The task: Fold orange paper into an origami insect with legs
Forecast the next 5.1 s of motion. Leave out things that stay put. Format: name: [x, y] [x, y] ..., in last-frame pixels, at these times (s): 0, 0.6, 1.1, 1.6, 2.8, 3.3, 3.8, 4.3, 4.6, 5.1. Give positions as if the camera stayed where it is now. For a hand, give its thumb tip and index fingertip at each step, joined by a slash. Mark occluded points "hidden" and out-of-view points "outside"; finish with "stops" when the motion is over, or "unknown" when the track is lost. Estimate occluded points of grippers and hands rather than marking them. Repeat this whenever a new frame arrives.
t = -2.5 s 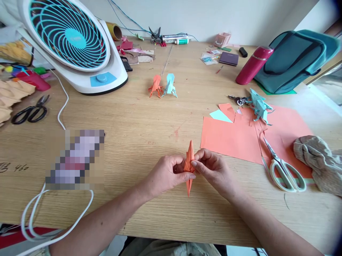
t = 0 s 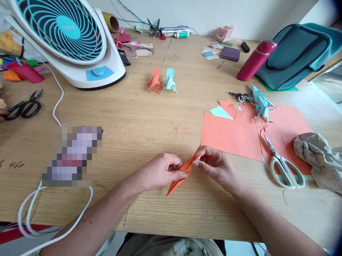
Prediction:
orange folded paper model: [185, 171] [188, 165] [193, 175] [194, 172] [190, 172] stops
left hand: [188, 175]/[178, 179] [188, 168]/[184, 171] [184, 177]/[184, 180] [189, 177]/[188, 182] [185, 182]/[189, 182] [184, 183]/[189, 183] [184, 183]/[189, 182] [184, 183]/[189, 181] [185, 183]/[189, 181] [187, 185]/[192, 177]
right hand: [194, 160]/[198, 163] [199, 160]/[203, 164] [203, 173]/[210, 166] [202, 171]/[205, 172] [202, 170]/[205, 176] [199, 172]/[203, 176] [196, 172]/[200, 175] [199, 170]/[202, 178] [198, 171]/[199, 178] [197, 172]/[197, 178]

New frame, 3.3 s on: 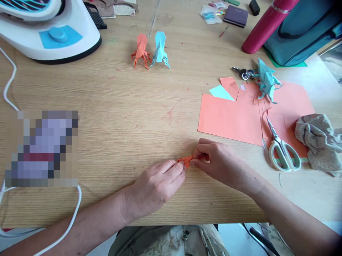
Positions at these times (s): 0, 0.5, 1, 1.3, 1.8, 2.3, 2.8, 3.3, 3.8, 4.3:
left hand: [178, 174]/[184, 172] [179, 174]/[184, 171] [179, 173]/[184, 171] [179, 173]/[185, 171] [182, 176]/[187, 167] [181, 178]/[185, 169] [180, 175]/[183, 169] [179, 174]/[183, 168] [178, 173]/[182, 165] [181, 177]/[187, 168]
right hand: [195, 160]/[199, 164] [192, 160]/[196, 163] [196, 159]/[198, 167] [194, 160]/[195, 167] [193, 160]/[193, 167] [194, 161]/[189, 165] [196, 161]/[184, 162] [195, 161]/[184, 162] [198, 161]/[185, 165] [194, 161]/[193, 167]

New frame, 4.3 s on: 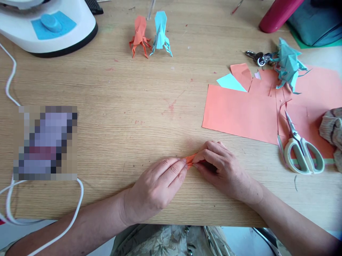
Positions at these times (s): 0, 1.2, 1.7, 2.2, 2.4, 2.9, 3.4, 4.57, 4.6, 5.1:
right hand: [197, 160]/[196, 166] [204, 166]/[200, 170] [207, 172]/[201, 175] [203, 179]/[196, 173] [205, 179]/[196, 172] [205, 170]/[194, 168] [208, 174]/[197, 173] [215, 187]/[198, 174] [215, 188]/[199, 173] [218, 192]/[200, 176]

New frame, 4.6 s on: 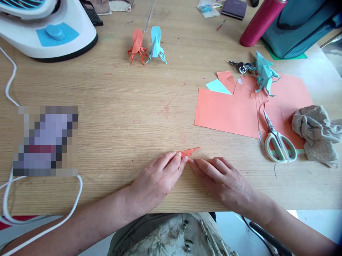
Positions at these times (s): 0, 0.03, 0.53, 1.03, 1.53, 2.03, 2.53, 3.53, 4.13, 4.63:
orange folded paper model: [186, 154] [186, 153] [186, 154] [186, 154] [185, 154] [183, 155] [184, 155] [184, 166] stops
left hand: [175, 169]/[186, 157] [176, 169]/[186, 158] [176, 169]/[187, 157] [176, 168]/[187, 158] [177, 166]/[187, 157] [186, 179]/[188, 160] [185, 176]/[188, 160] [180, 165]/[183, 167] [182, 153]/[185, 153] [182, 153]/[180, 154]
right hand: [206, 176]/[192, 166] [207, 176]/[192, 165] [209, 180]/[193, 167] [210, 184]/[196, 171] [212, 181]/[201, 168] [196, 179]/[187, 164] [194, 178]/[187, 161] [190, 178]/[182, 164] [191, 177]/[182, 166] [193, 177]/[183, 167]

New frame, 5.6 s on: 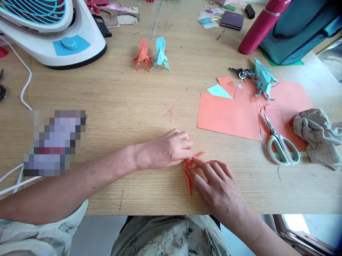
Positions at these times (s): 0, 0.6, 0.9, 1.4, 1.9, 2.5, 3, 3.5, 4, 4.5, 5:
left hand: [187, 158]/[186, 161] [182, 162]/[183, 165] [179, 165]/[186, 164] [178, 167]/[188, 165] [177, 170]/[188, 164] [182, 163]/[187, 162] stops
right hand: [197, 178]/[186, 167] [199, 179]/[186, 167] [199, 180]/[186, 167] [201, 182]/[187, 167] [200, 183]/[187, 167] [201, 183]/[189, 170] [202, 183]/[192, 172] [201, 183]/[191, 166] [202, 179]/[195, 173] [201, 179]/[191, 165] [201, 169]/[188, 159]

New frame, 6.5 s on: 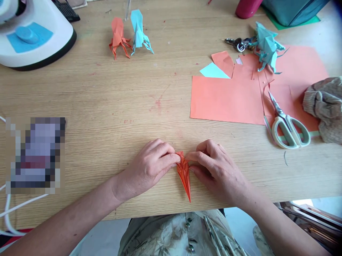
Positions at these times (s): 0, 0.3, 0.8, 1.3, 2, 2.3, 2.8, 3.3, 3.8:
left hand: [174, 160]/[178, 164] [175, 161]/[176, 165] [174, 163]/[175, 167] [175, 169]/[180, 167] [173, 178]/[182, 165] [171, 177]/[181, 165] [170, 175]/[182, 165] [168, 180]/[182, 166] [171, 186]/[181, 168]
right hand: [194, 163]/[188, 162] [194, 164]/[188, 162] [193, 164]/[187, 161] [196, 174]/[185, 165] [196, 187]/[180, 169] [194, 188]/[181, 171] [193, 190]/[180, 170] [196, 190]/[181, 171] [196, 191]/[182, 172]

